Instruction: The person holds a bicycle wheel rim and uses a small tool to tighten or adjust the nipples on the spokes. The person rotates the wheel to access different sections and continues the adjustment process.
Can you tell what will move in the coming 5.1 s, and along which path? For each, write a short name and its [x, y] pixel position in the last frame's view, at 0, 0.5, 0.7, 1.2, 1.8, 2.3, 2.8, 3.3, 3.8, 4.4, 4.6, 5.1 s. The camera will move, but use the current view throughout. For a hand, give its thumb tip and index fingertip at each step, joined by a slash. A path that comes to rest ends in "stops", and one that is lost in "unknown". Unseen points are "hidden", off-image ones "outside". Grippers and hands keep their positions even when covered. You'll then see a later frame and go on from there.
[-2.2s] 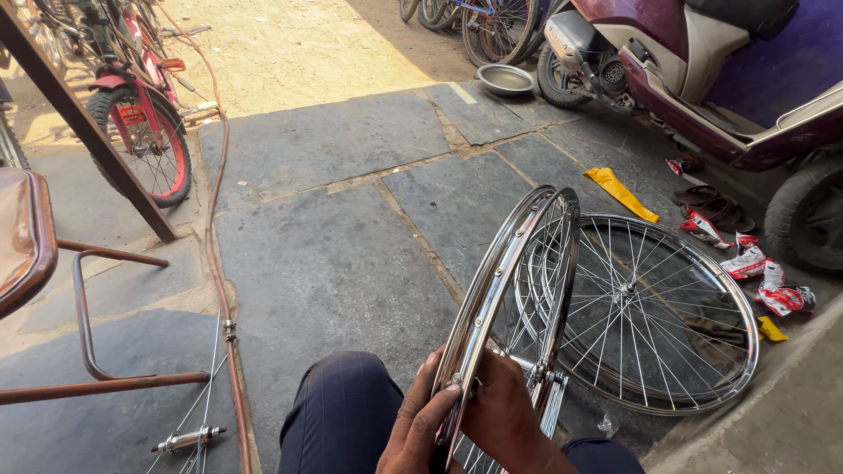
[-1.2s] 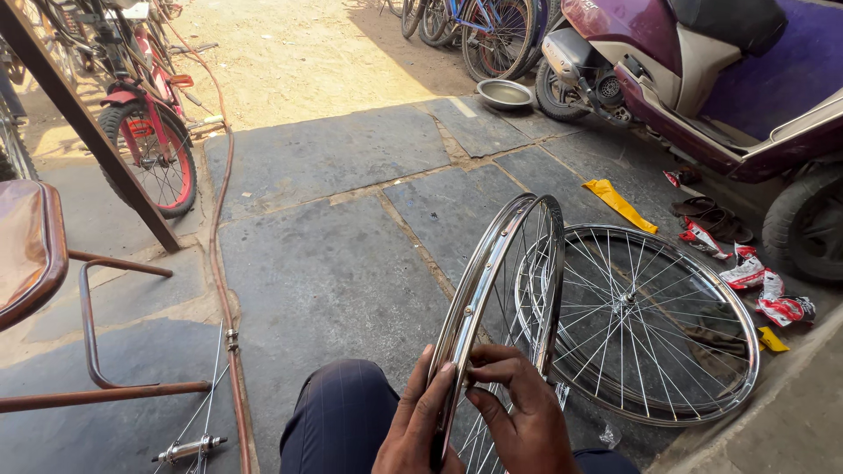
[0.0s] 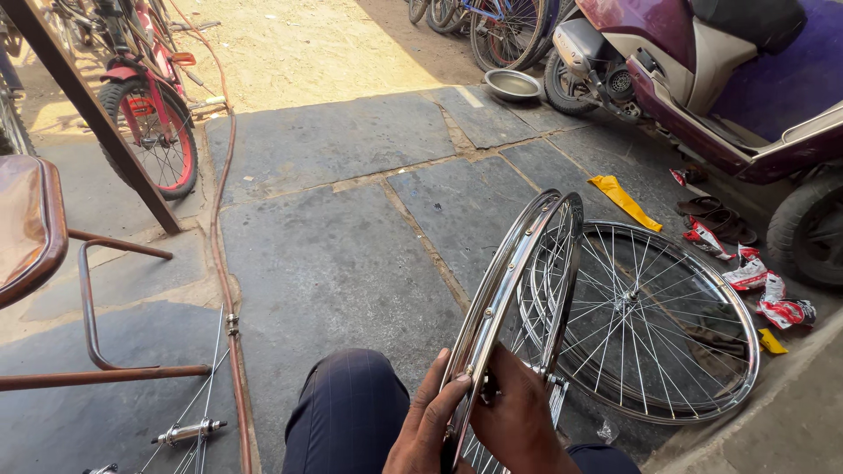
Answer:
small metal spoke wrench: [486, 383] [486, 387] [485, 377] [476, 404] [484, 373] [482, 380] [480, 386] [481, 373] [481, 371] [489, 373] [480, 371] [478, 370]
left hand: [482, 435]/[463, 378] [477, 431]/[464, 381] [477, 437]/[458, 382] [446, 439]/[446, 414] [437, 443]/[460, 360] [440, 442]/[460, 364] [442, 435]/[455, 367] [447, 441]/[459, 373] stops
right hand: [461, 381]/[471, 353] [466, 376]/[471, 341] [473, 384]/[474, 354] [475, 407]/[477, 392] [451, 362]/[464, 335] [455, 368]/[462, 346] [444, 380]/[458, 353] [461, 385]/[467, 358] [467, 387]/[480, 363] [458, 359]/[474, 333] [459, 384]/[465, 353] [464, 391]/[472, 364]

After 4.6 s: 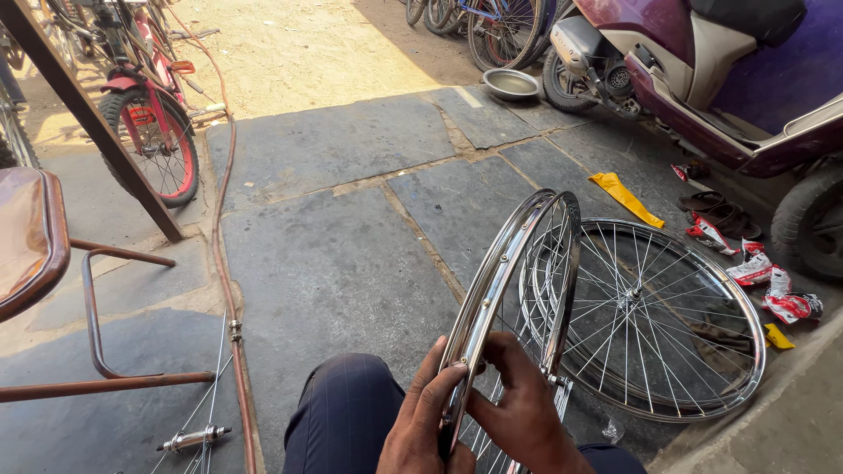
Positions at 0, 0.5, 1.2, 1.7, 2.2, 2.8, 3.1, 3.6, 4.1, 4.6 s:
small metal spoke wrench: [481, 367] [479, 367] [491, 369] [492, 370] [482, 387] [470, 406] [480, 386] stops
left hand: [447, 437]/[461, 367] [448, 437]/[461, 364] [452, 434]/[462, 366] [451, 436]/[461, 367] [442, 440]/[463, 361] [453, 439]/[451, 399] [451, 423]/[465, 365] [445, 438]/[460, 370] [452, 433]/[454, 376] [453, 435]/[459, 380]
right hand: [459, 380]/[465, 350] [465, 387]/[473, 361] [460, 355]/[476, 325] [467, 363]/[483, 334] [474, 363]/[466, 344] [472, 391]/[459, 385] [471, 394]/[487, 371] [466, 384]/[487, 355] [453, 368]/[479, 342] [454, 369]/[475, 338]

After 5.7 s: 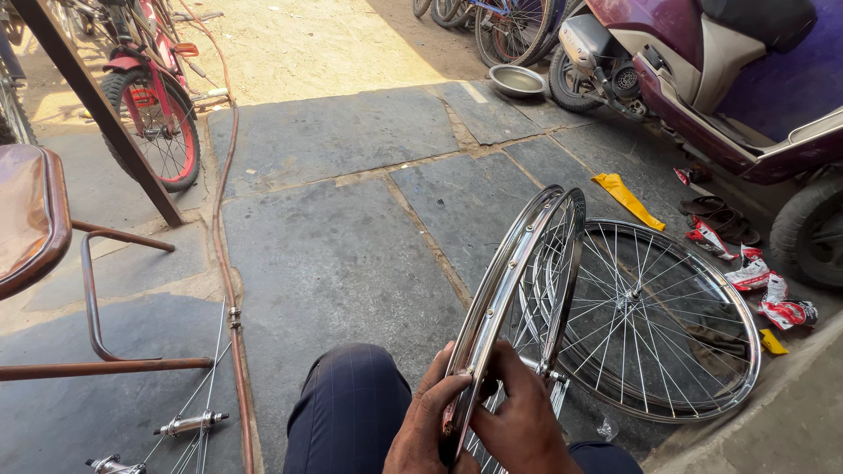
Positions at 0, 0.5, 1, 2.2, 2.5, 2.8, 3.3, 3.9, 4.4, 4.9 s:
small metal spoke wrench: hidden [483, 394] [504, 382] hidden hidden [481, 387] [482, 380] [485, 373] [488, 384] [485, 385]
left hand: [473, 434]/[466, 378] [479, 432]/[458, 374] [451, 441]/[439, 399] [454, 402]/[459, 364] [472, 432]/[456, 365] [460, 408]/[460, 370] [469, 422]/[465, 375] [454, 437]/[464, 376] stops
right hand: [461, 392]/[472, 358] [456, 377]/[467, 343] [491, 387]/[504, 376] [449, 369]/[459, 345] [462, 384]/[479, 358] [451, 381]/[458, 350] [462, 392]/[468, 366] [458, 376]/[480, 345] [457, 369]/[472, 334] [459, 392]/[472, 375]

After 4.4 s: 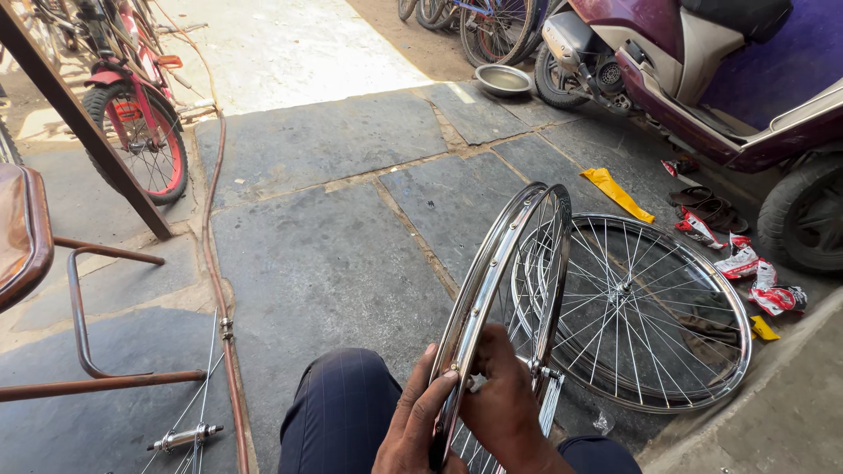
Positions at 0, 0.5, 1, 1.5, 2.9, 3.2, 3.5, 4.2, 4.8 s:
small metal spoke wrench: [476, 382] [472, 383] [477, 384] [483, 384] [475, 385] [472, 382] [468, 378] stops
left hand: [449, 438]/[452, 378] [450, 437]/[451, 378] [446, 442]/[447, 409] [463, 430]/[448, 381] [443, 441]/[444, 400] [434, 442]/[428, 416] [441, 423]/[443, 387] [435, 407]/[438, 368] [447, 411]/[447, 371]
right hand: [445, 369]/[459, 334] [446, 391]/[458, 374] [466, 395]/[451, 388] [456, 366]/[474, 347] [460, 391]/[472, 375] [468, 408]/[474, 396] [467, 379]/[457, 366] [442, 371]/[466, 340] [443, 371]/[448, 341]

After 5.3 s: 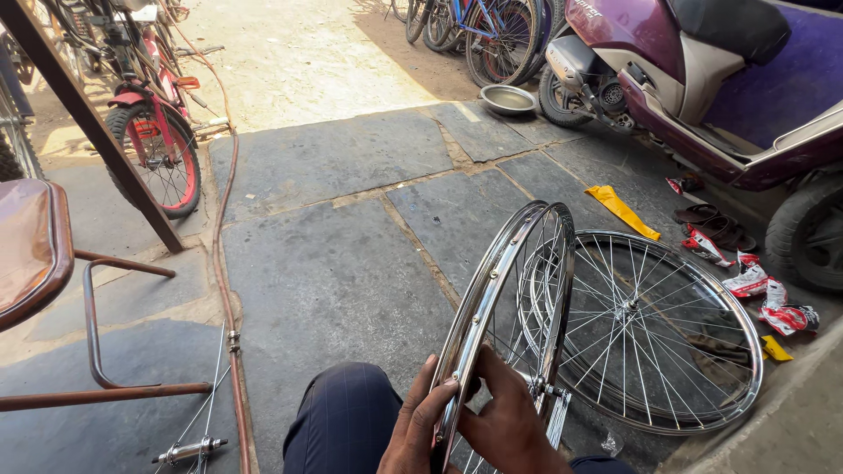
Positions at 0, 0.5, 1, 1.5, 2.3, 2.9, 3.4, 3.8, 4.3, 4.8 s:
small metal spoke wrench: [474, 388] [471, 377] [470, 377] [476, 381] [467, 430] hidden hidden hidden hidden hidden
left hand: [472, 439]/[455, 383] [463, 448]/[451, 382] [470, 447]/[450, 384] [465, 449]/[458, 386] [439, 451]/[442, 422] [457, 426]/[455, 379] [447, 438]/[454, 381] [444, 457]/[453, 383] [438, 458]/[447, 381] [447, 461]/[452, 400]
right hand: [445, 391]/[451, 358] [452, 395]/[458, 366] [450, 397]/[453, 361] [445, 393]/[454, 351] [465, 428]/[463, 412] [445, 387]/[460, 359] [446, 401]/[455, 366] [444, 391]/[452, 364] [440, 406]/[448, 372] [447, 389]/[455, 365]

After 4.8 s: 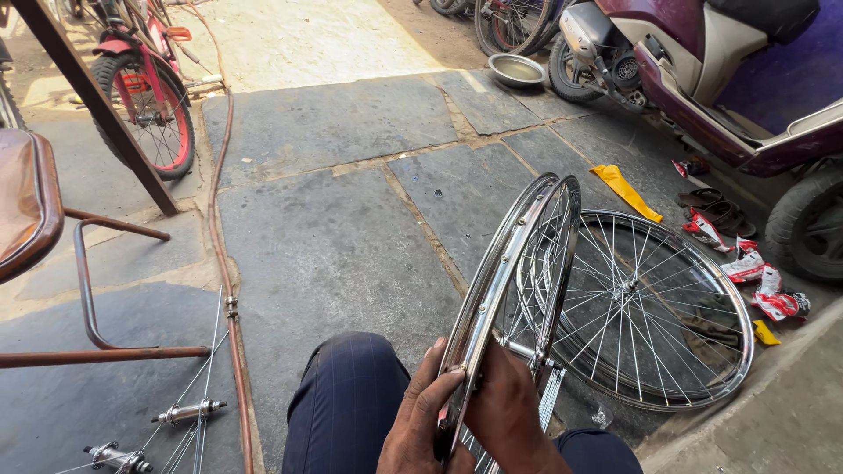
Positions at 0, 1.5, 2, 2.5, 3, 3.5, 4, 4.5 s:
chrome spoked bicycle wheel: [512, 321] [507, 319] [502, 318] [506, 316] [525, 321] [525, 310] stops
small metal spoke wrench: hidden [488, 373] [483, 386] [477, 400] [487, 371] [498, 342] [494, 355] hidden
left hand: [450, 432]/[458, 373] [454, 427]/[455, 369] [451, 431]/[448, 355] [437, 435]/[435, 409] [461, 418]/[473, 339] [459, 423]/[472, 347] [453, 427]/[474, 348] [451, 424]/[470, 347]
right hand: [453, 362]/[461, 338] [459, 357]/[476, 332] [459, 369]/[468, 336] [465, 394]/[477, 382] [486, 356]/[504, 332] [471, 351]/[493, 322] [461, 345]/[470, 326] [461, 350]/[463, 330]

